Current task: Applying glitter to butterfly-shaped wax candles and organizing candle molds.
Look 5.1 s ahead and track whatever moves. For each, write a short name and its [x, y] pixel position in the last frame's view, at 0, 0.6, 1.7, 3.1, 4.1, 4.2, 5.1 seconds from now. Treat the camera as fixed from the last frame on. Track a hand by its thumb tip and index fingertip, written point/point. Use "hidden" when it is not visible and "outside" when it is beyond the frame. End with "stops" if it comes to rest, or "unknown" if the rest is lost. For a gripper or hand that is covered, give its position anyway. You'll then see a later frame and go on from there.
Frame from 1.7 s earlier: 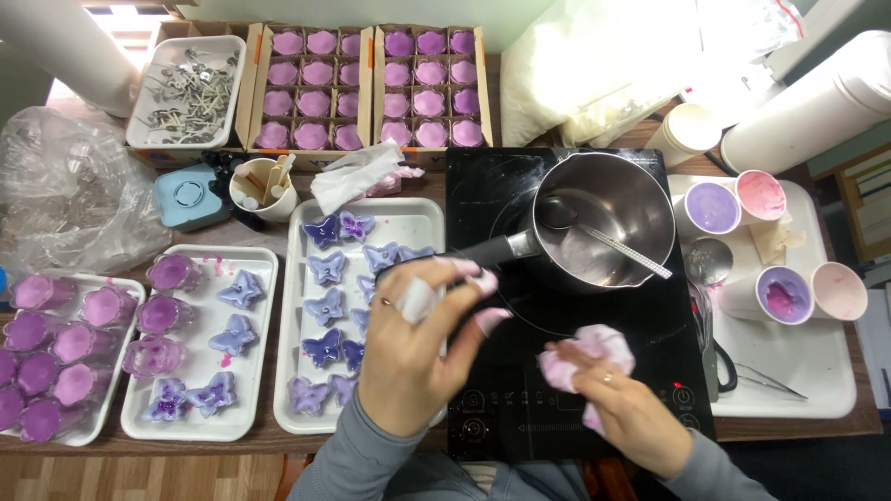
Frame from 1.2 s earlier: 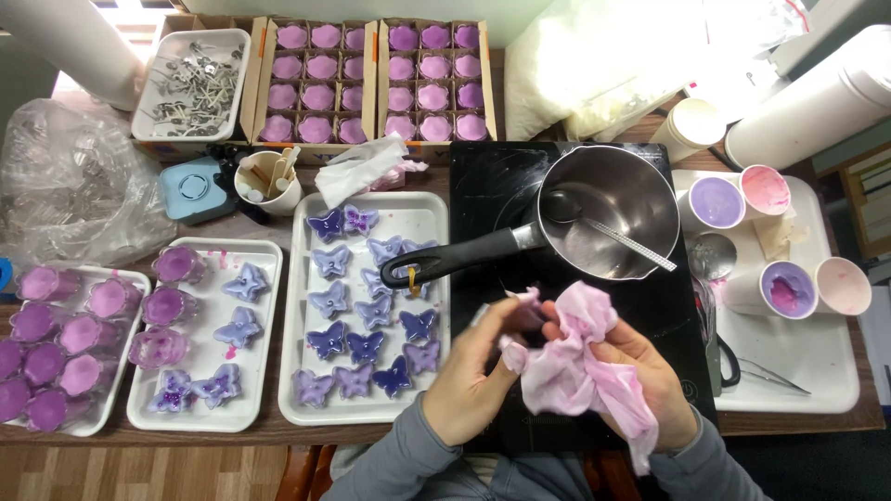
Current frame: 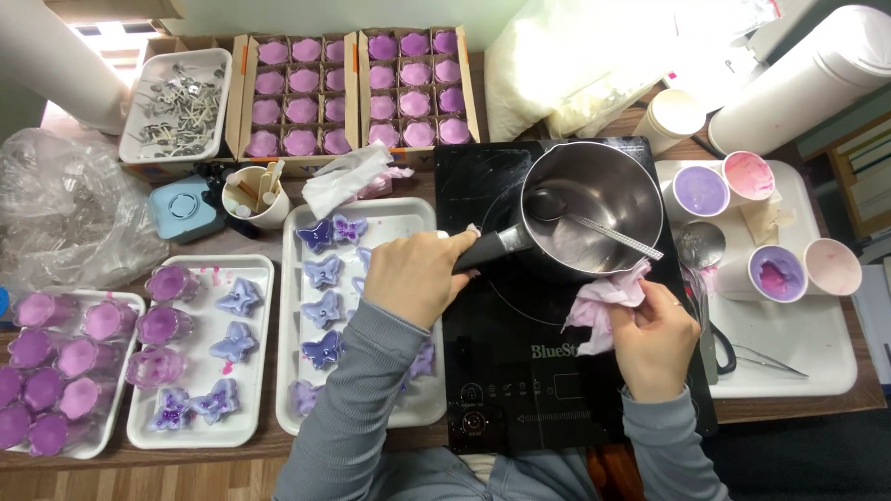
pink crumpled tissue: [606, 305] [572, 307] [613, 286] [710, 279] [568, 283] [557, 278] [710, 304]
steel saucepan with black handle: [590, 210] [586, 209] [587, 214] [577, 208] stops
left hand: [475, 275]/[472, 231] [462, 281]/[468, 229] [479, 299]/[475, 251] [479, 303]/[466, 254] [464, 297]/[464, 259] [466, 296]/[466, 258] [584, 399]/[546, 318]
right hand: [613, 294]/[626, 277] [585, 287]/[592, 289] [609, 288]/[618, 271] [695, 278]/[713, 265] [562, 284]/[575, 278] [554, 284]/[565, 276] [726, 304]/[733, 274]

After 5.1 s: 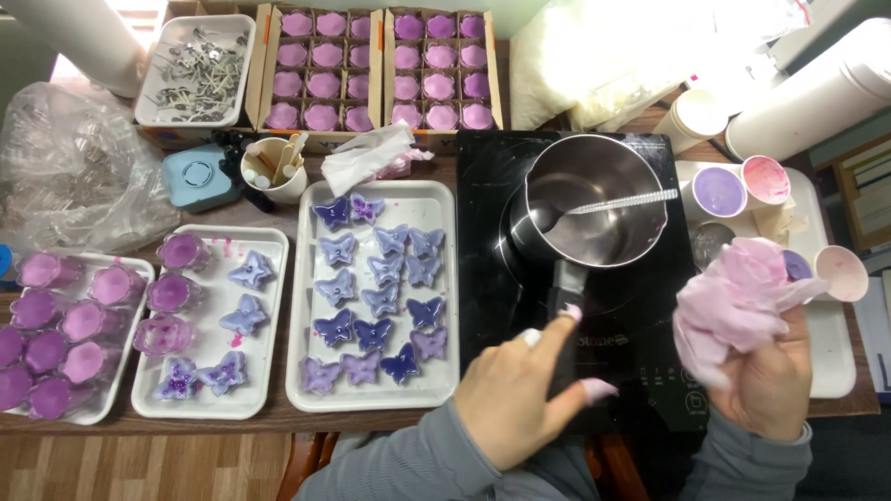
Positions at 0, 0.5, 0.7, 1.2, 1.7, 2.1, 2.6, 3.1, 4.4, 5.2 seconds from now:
pink crumpled tissue: [735, 303] [635, 323] stops
purple glitter tube: hidden hidden hidden hidden hidden [257, 191] [265, 173] [265, 178] [320, 258] [368, 305]
small pale tube cap: hidden hidden hidden hidden hidden [252, 194] [258, 174] [257, 180] [319, 241] [510, 302]
left hand: [603, 392]/[566, 310] [614, 477]/[609, 387] [557, 474]/[554, 400] [391, 451]/[383, 418] [251, 328]/[182, 286] [270, 274]/[199, 225] [268, 255]/[228, 216] [260, 251]/[221, 220] [333, 274]/[312, 246] [375, 317]/[363, 298]
right hand: [746, 306]/[755, 277] [687, 332]/[686, 301] [717, 351]/[725, 326] [420, 395]/[405, 377] [268, 237]/[261, 216] [261, 201]/[253, 178] [259, 178]/[254, 160] [260, 183]/[261, 172] [317, 251]/[319, 225] [505, 309]/[506, 289]

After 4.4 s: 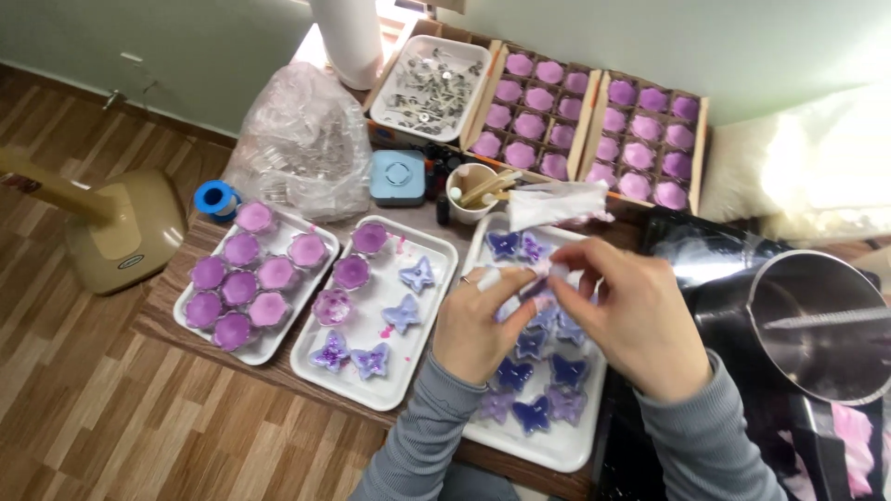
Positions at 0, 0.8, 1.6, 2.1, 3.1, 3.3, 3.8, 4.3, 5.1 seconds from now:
purple glitter tube: [543, 285] [562, 341] [606, 390] [620, 391] [640, 377] stops
small pale tube cap: [557, 271] [696, 387] [659, 394] hidden hidden hidden hidden hidden hidden
left hand: [541, 302]/[531, 270] [567, 356]/[558, 332] [599, 398]/[599, 374] [618, 404]/[624, 375] [567, 309]/[558, 274] [570, 295]/[584, 277] [573, 285]/[573, 287] [577, 305]/[573, 288] [573, 299]/[570, 272]
right hand: [554, 281]/[560, 257] [689, 391]/[693, 372] [654, 408]/[669, 394] [613, 410]/[632, 367] [628, 388]/[639, 366] stops

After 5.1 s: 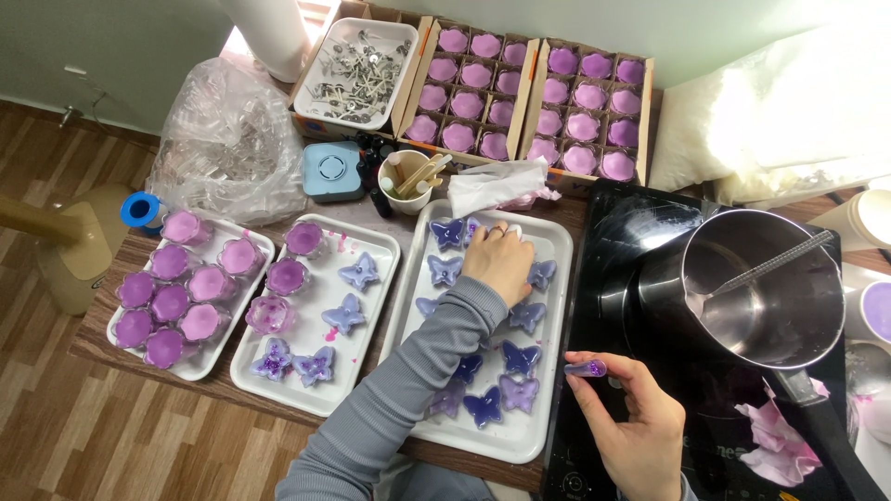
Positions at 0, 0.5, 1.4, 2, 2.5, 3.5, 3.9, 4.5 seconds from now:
purple glitter tube: [585, 367] [611, 369] [633, 366] [621, 381] [610, 382] [599, 378] [602, 373] [605, 366]
lavender butterfly candle: [540, 274] [550, 289] [572, 383] [569, 394] [568, 399] [567, 395] [563, 390] [554, 379]
left hand: [525, 288]/[519, 260] [545, 315]/[535, 271] [562, 413]/[550, 337] [560, 423]/[546, 348] [561, 427]/[547, 351] [560, 421]/[551, 345] [556, 418]/[544, 344] [546, 409]/[535, 340]
right hand: [573, 379]/[584, 357] [596, 377]/[613, 356] [639, 373]/[682, 343] [642, 371]/[650, 365] [643, 371]/[643, 368] [643, 376]/[632, 366] [644, 371]/[636, 359] [651, 370]/[639, 358]

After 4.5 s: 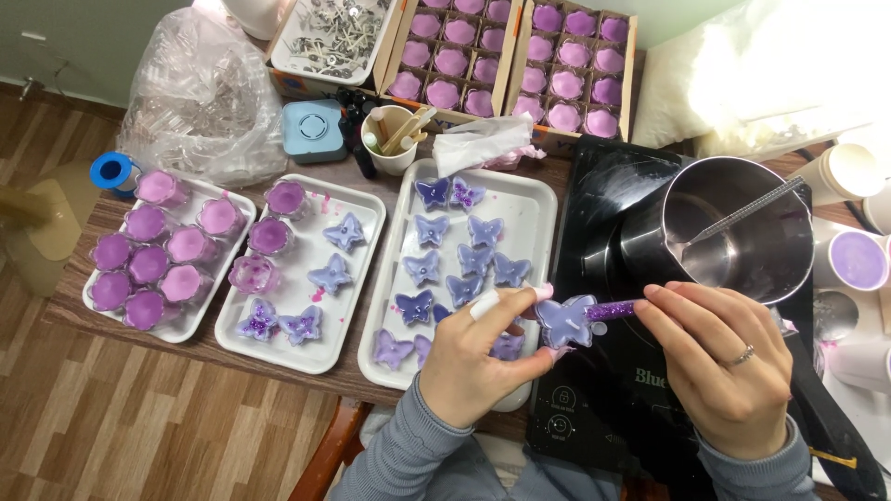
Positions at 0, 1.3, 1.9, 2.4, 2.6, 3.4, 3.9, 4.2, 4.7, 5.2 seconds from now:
purple glitter tube: [613, 310] [618, 310] [607, 323] [593, 322] [592, 322] [589, 306] [597, 311] stops
lavender butterfly candle: [565, 321] [569, 325] [557, 312] [564, 312] [563, 312] [568, 325] [561, 317] [560, 316] [549, 307] [552, 308]
left hand: [554, 355]/[544, 288] [559, 360]/[548, 289] [552, 345]/[532, 284] [555, 349]/[542, 284] [555, 350]/[541, 285] [558, 356]/[543, 289] [553, 352]/[539, 287] [554, 353]/[538, 288] [549, 340]/[528, 276] [550, 342]/[530, 277]
right hand: [657, 312]/[646, 299] [665, 308]/[655, 298] [652, 322]/[641, 312] [648, 329]/[627, 313] [646, 327]/[627, 313] [640, 313]/[622, 296] [647, 316]/[631, 301] [644, 318]/[627, 305] [646, 313]/[632, 305] [646, 311]/[635, 304]

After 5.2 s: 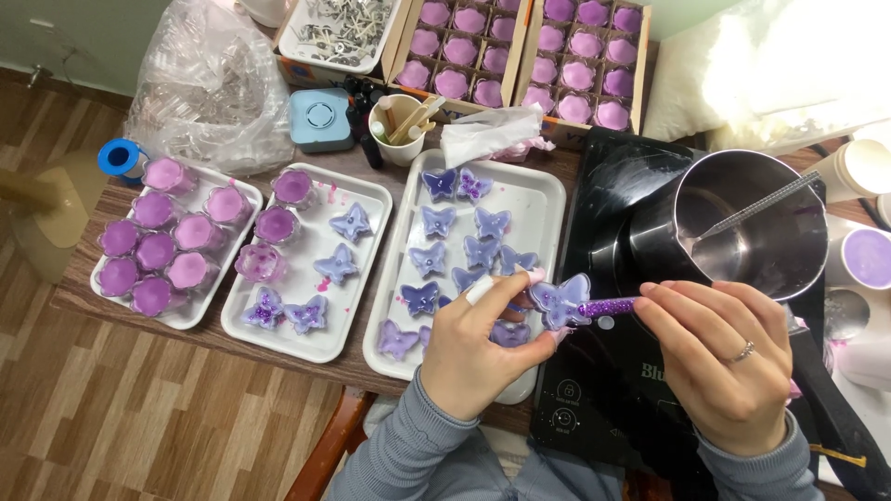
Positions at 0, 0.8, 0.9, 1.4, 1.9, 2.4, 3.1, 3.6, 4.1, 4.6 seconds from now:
purple glitter tube: [607, 308] [620, 299] [617, 298] [619, 297] [596, 304] [585, 305] [584, 302] [591, 312] [592, 313] [602, 310]
lavender butterfly candle: [560, 302] [565, 309] [564, 309] [565, 315] [569, 319] [570, 322] [570, 322] [564, 309] [560, 306] [556, 305]
right hand: [656, 307]/[645, 299] [671, 300]/[655, 295] [671, 297]/[655, 292] [673, 297]/[652, 290] [653, 309]/[631, 295] [644, 315]/[620, 297] [642, 311]/[621, 292] [656, 325]/[624, 305] [655, 324]/[627, 305] [661, 317]/[637, 306]

